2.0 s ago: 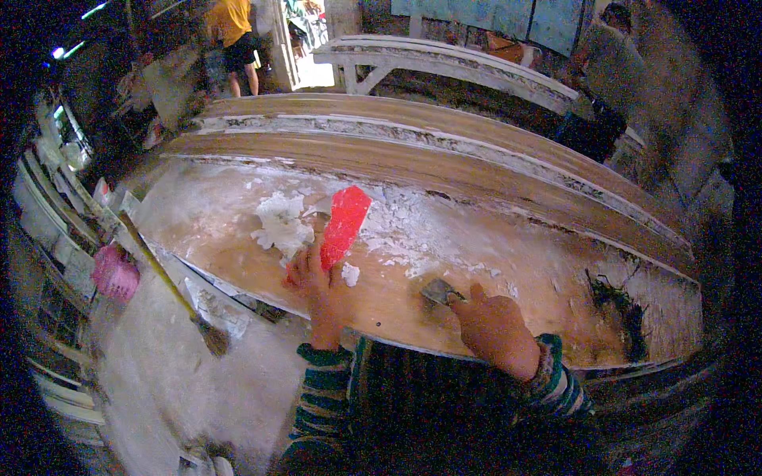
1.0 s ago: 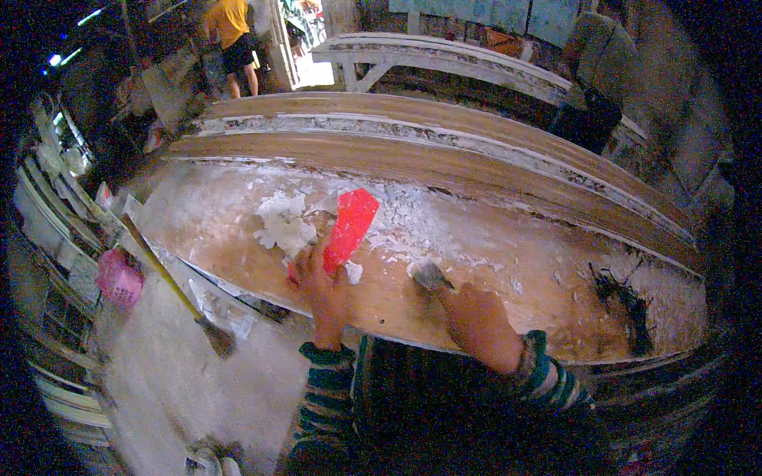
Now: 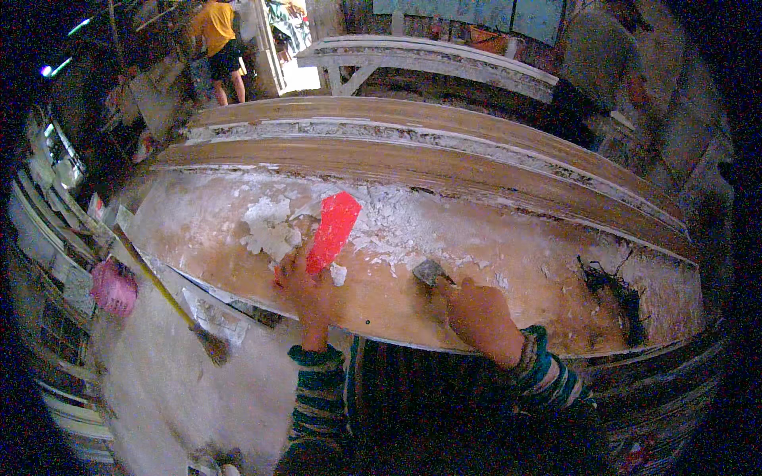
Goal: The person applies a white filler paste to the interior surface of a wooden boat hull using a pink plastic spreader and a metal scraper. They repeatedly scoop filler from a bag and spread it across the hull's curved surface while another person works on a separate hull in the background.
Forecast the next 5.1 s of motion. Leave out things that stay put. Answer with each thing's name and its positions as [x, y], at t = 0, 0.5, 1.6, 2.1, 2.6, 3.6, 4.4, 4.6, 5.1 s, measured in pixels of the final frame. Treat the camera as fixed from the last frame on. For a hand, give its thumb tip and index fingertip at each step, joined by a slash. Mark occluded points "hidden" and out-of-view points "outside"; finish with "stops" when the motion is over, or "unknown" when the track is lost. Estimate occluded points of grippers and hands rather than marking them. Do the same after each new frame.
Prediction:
metal scraper: [433, 275] [438, 273] [425, 281] [421, 269] [424, 262] [532, 325] [488, 306] [492, 317] [496, 319]
right hand: [449, 304]/[438, 282] [450, 297]/[441, 276] [443, 304]/[433, 286] [435, 300]/[431, 283] [434, 293]/[433, 280] [549, 343]/[544, 334] [505, 321]/[506, 316] [510, 339]/[509, 330] [512, 343]/[514, 335]

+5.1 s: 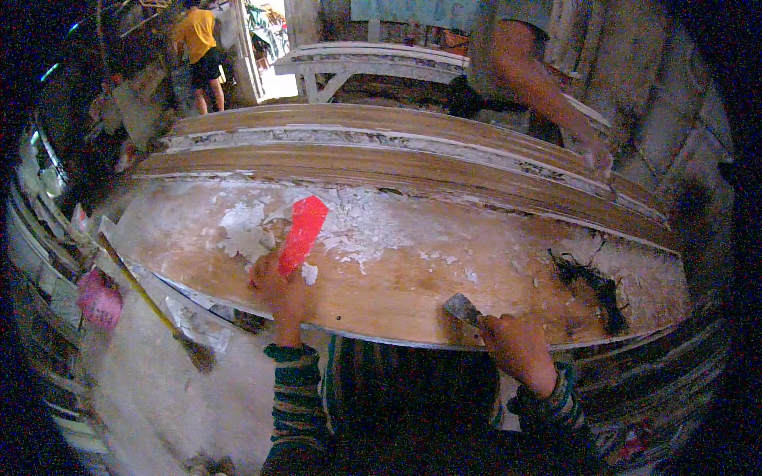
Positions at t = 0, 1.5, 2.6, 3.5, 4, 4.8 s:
metal scraper: [466, 312] [431, 261] [458, 258] [461, 256] [456, 261] [447, 262]
right hand: [484, 334]/[486, 327] [442, 277]/[449, 275] [476, 275]/[479, 272] [474, 267]/[476, 266] [468, 271]/[471, 272] [456, 283]/[462, 280]

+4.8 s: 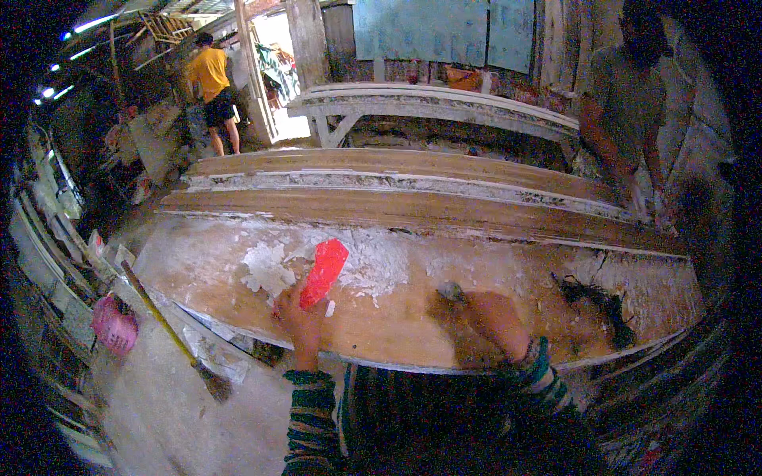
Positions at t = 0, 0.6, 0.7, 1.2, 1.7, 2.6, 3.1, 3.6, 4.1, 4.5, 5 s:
pink-red plastic spreader: [324, 271] [404, 299] [459, 304] [456, 285] [347, 267] [511, 284] [470, 313] [458, 304] [476, 288] [477, 287] [492, 299]
metal scraper: [454, 293] [528, 296] [533, 297] [554, 296] [545, 297] [548, 298] [548, 298] [546, 296] stops
left hand: [324, 304]/[303, 281] [381, 311]/[384, 295] [424, 309]/[432, 297] [445, 307]/[440, 302] [349, 285]/[339, 283] [484, 300]/[497, 281] [462, 299]/[470, 293] [460, 306]/[458, 297] [472, 311]/[461, 288] [472, 313]/[461, 291] [473, 313]/[475, 292]
right hand: [463, 312]/[469, 309] [533, 327]/[537, 313] [537, 327]/[542, 312] [547, 324]/[552, 311] [543, 322]/[549, 309] [543, 323]/[547, 310] stops

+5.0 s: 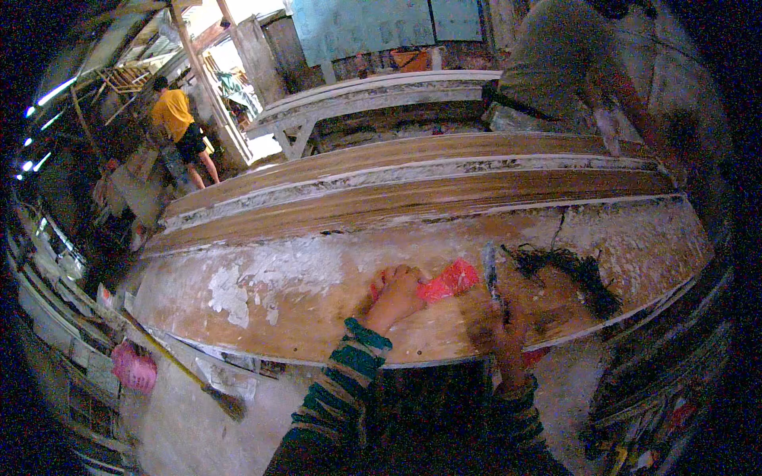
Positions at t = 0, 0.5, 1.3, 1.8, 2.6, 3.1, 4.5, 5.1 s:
pink-red plastic spreader: [443, 283] [477, 268] [314, 262] [422, 255] [351, 267] [235, 286] [225, 283] [225, 283]
metal scraper: [492, 275] [498, 273] [485, 277] [497, 275] [498, 272] [499, 272] [340, 308] [340, 295]
clump of white filler flakes: [229, 294] [229, 294] [229, 294] [229, 294] [229, 294] [211, 282] [195, 297] [194, 297]
left hand: [424, 301]/[423, 278] [458, 287]/[456, 283] [323, 269]/[313, 275] [421, 261]/[411, 274] [348, 274]/[336, 282] [237, 294]/[232, 299] [235, 289]/[240, 294] [231, 294]/[235, 297]
right hand: [496, 305]/[497, 291] [499, 306]/[500, 292] [488, 311]/[485, 299] [499, 305]/[501, 292] [498, 306]/[504, 288] [501, 305]/[507, 290] [356, 320]/[363, 311] [355, 302]/[364, 300]

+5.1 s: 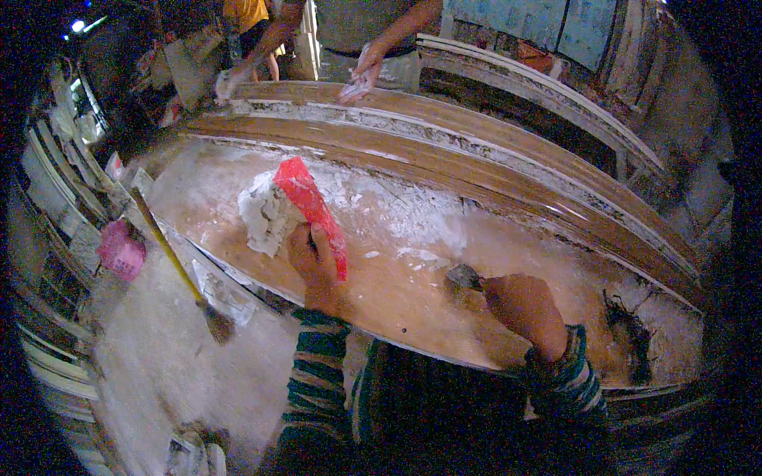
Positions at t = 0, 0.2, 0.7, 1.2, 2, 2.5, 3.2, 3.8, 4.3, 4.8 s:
metal scraper: [467, 278] [479, 293] [470, 285] [456, 272] [446, 266] [444, 266] [428, 255] [431, 273] [426, 274] [412, 258]
right hand: [487, 295]/[489, 294] [501, 308]/[498, 302] [487, 300]/[487, 296] [480, 296]/[478, 289] [468, 288]/[469, 284] [464, 286]/[467, 282] [445, 273]/[448, 271] [450, 283]/[451, 281] [447, 288]/[447, 285] [436, 276]/[431, 266]

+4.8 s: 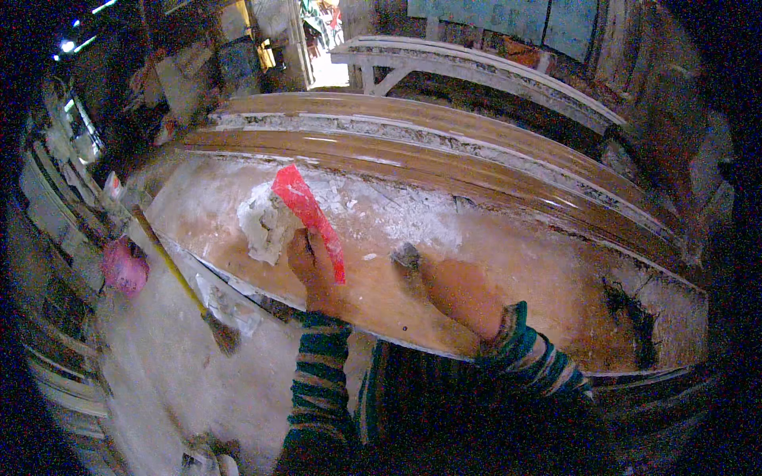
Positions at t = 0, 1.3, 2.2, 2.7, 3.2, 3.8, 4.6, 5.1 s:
metal scraper: [408, 258] [384, 263] [374, 259] [389, 270] [444, 294] [424, 273] [471, 275] [465, 256]
right hand: [433, 274]/[428, 265] [403, 278]/[399, 264] [394, 279]/[396, 270] [408, 284]/[406, 274] [467, 311]/[465, 304] [449, 295]/[448, 289] [483, 293]/[485, 285] [481, 274]/[482, 272]

